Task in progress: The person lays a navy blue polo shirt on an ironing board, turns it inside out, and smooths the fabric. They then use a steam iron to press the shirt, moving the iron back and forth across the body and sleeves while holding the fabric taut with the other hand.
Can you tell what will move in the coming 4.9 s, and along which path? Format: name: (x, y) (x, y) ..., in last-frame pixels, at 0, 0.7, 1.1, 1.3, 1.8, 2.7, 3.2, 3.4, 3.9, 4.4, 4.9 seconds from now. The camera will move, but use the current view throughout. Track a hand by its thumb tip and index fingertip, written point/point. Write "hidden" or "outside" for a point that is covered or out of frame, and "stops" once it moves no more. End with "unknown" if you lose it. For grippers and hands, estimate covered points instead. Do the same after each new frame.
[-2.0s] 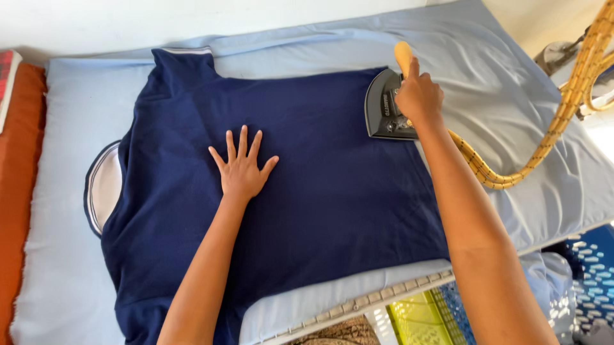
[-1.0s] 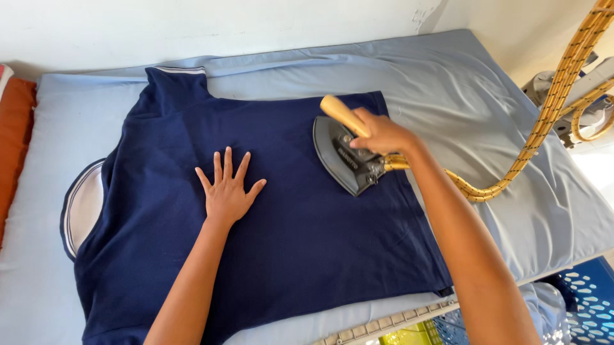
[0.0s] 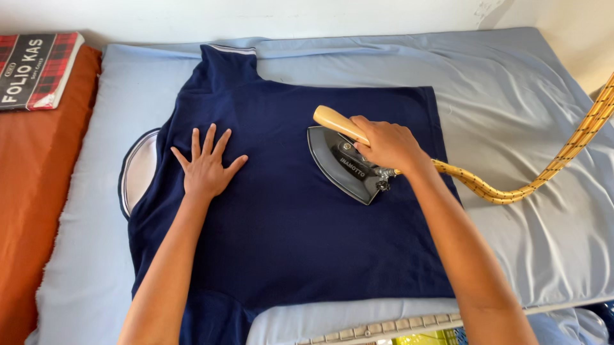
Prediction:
black steam iron with wooden handle: (347, 159) (323, 156) (298, 166) (292, 148) (276, 131) (247, 95) (243, 81) (238, 78) (237, 75) (233, 114) (222, 104)
navy blue polo shirt: (286, 195) (286, 195) (286, 195) (286, 195) (286, 195) (295, 189) (296, 183) (290, 185) (301, 189) (295, 182) (274, 194)
left hand: (247, 160)/(228, 132) (246, 160)/(219, 133) (244, 157)/(216, 131) (244, 156)/(215, 131) (245, 157)/(217, 134) (203, 76)/(185, 78) (196, 74)/(186, 71) (193, 73)/(188, 74) (201, 73)/(187, 78) (199, 78)/(184, 81) (179, 94)/(166, 82)
right hand: (357, 146)/(354, 121) (332, 147)/(320, 114) (302, 151)/(296, 121) (296, 130)/(293, 103) (277, 110)/(275, 84) (251, 76)/(249, 51) (247, 58)/(244, 34) (239, 57)/(233, 32) (237, 53)/(233, 30) (239, 98)/(225, 76) (221, 82)/(214, 57)

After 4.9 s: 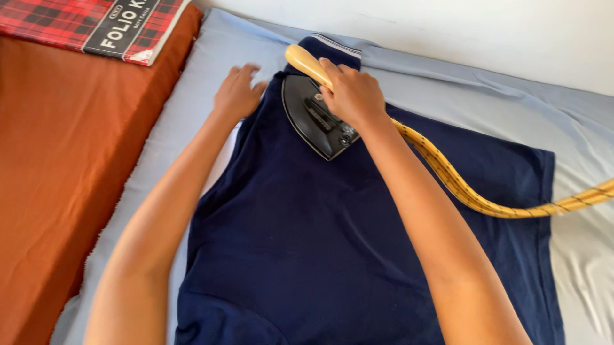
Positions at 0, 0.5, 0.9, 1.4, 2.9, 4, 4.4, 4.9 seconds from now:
black steam iron with wooden handle: (317, 110) (321, 153) (319, 143) (351, 208) (294, 310) outside outside outside
navy blue polo shirt: (345, 220) (347, 232) (356, 255) (356, 255) (351, 227) (344, 235) (361, 224) (361, 224)
left hand: (266, 84)/(256, 66) (228, 116)/(218, 124) (273, 150)/(259, 128) (261, 175)/(255, 143) (206, 271)/(184, 263) (192, 334)/(174, 335) (173, 318)/(174, 313) (218, 270)/(194, 244)
right hand: (323, 86)/(324, 56) (330, 138)/(314, 106) (328, 121)/(329, 90) (369, 196)/(350, 161) (308, 296)/(282, 265) outside outside outside

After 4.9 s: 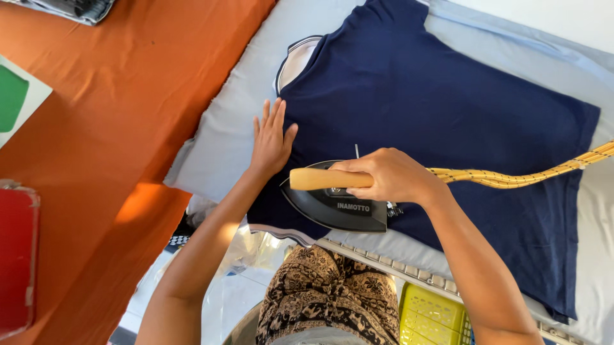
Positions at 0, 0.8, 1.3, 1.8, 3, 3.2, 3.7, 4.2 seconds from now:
black steam iron with wooden handle: (338, 195) (411, 151) (460, 180) (523, 150) (515, 200) (506, 191) (516, 234) (579, 224)
left hand: (290, 126)/(278, 102) (309, 131)/(305, 97) (374, 125)/(363, 89) (522, 266)/(532, 245) (426, 115)/(425, 89) (396, 126)/(396, 99) (412, 124)/(398, 79) (456, 153)/(442, 106)
right hand: (353, 194)/(333, 170) (424, 143)/(423, 114) (474, 168)/(480, 142) (544, 139)/(560, 116) (527, 188)/(542, 164) (513, 191)/(519, 161) (526, 242)/(531, 205) (603, 214)/outside

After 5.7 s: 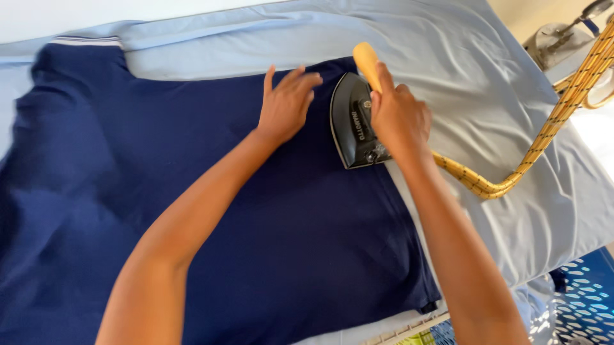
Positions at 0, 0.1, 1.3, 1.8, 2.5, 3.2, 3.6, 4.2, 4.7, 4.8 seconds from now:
black steam iron with wooden handle: (361, 117) (360, 121) (387, 171) (358, 195) (342, 133) (338, 136) (337, 110) (319, 117) (294, 171) (289, 187)
left hand: (312, 95)/(316, 79) (303, 141)/(300, 115) (218, 206)/(182, 171) (216, 205)/(181, 171) (213, 205)/(178, 171) (253, 88)/(241, 73) (248, 78)/(241, 74) (239, 70)/(238, 59) (168, 165)/(146, 133) (161, 166)/(137, 135)
right hand: (374, 92)/(383, 60) (372, 96)/(378, 63) (399, 144)/(411, 114) (372, 171)/(369, 141) (351, 106)/(346, 80) (352, 114)/(340, 88) (348, 87)/(352, 56) (330, 96)/(331, 64) (300, 156)/(276, 119) (299, 174)/(272, 141)

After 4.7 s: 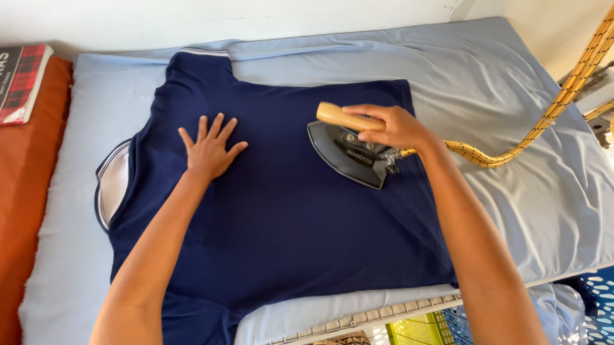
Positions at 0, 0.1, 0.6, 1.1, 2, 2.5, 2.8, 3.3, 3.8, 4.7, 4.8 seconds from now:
black steam iron with wooden handle: (352, 149) (346, 161) (328, 124) (305, 130) (264, 112) (252, 113) (250, 127) (238, 154) (211, 101) (216, 119) (218, 132)
left hand: (247, 144)/(234, 120) (242, 145)/(227, 120) (242, 142)/(224, 119) (242, 145)/(225, 121) (231, 132)/(215, 115) (217, 125)/(196, 105) (198, 120)/(188, 104) (165, 170)/(152, 144) (164, 168)/(149, 145) (166, 163)/(144, 137) (166, 163)/(145, 138)
right hand: (358, 138)/(344, 106) (355, 151)/(338, 123) (331, 103)/(330, 75) (309, 109)/(302, 83) (261, 91)/(250, 63) (253, 90)/(235, 57) (253, 113)/(229, 77) (248, 134)/(208, 104) (213, 77)/(182, 47) (215, 100)/(183, 63) (222, 113)/(187, 78)

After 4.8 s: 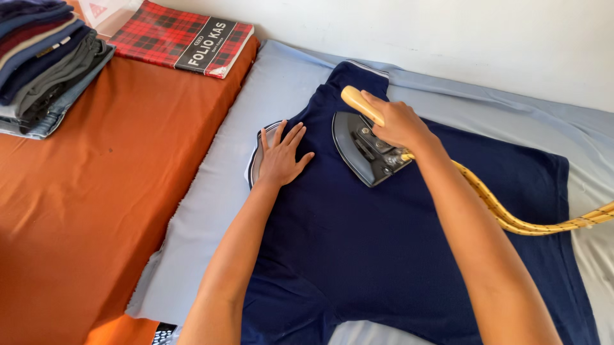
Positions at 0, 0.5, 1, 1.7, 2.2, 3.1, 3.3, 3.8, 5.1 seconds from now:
black steam iron with wooden handle: (367, 144) (353, 135) (345, 134) (390, 187) (389, 241) (337, 280) (351, 263) (480, 279) outside
left hand: (311, 154)/(303, 128) (304, 152)/(299, 128) (304, 153)/(294, 126) (303, 155)/(297, 132) (298, 195)/(291, 171) (278, 196)/(281, 177) (273, 199)/(280, 181) (376, 202)/(370, 167) (410, 198)/(390, 168)
right hand: (379, 129)/(363, 91) (366, 117)/(348, 85) (359, 115)/(334, 90) (399, 179)/(383, 141) (393, 227)/(375, 201) (337, 268)/(313, 244) (346, 251)/(325, 220) (484, 261)/(480, 218) outside/(609, 308)

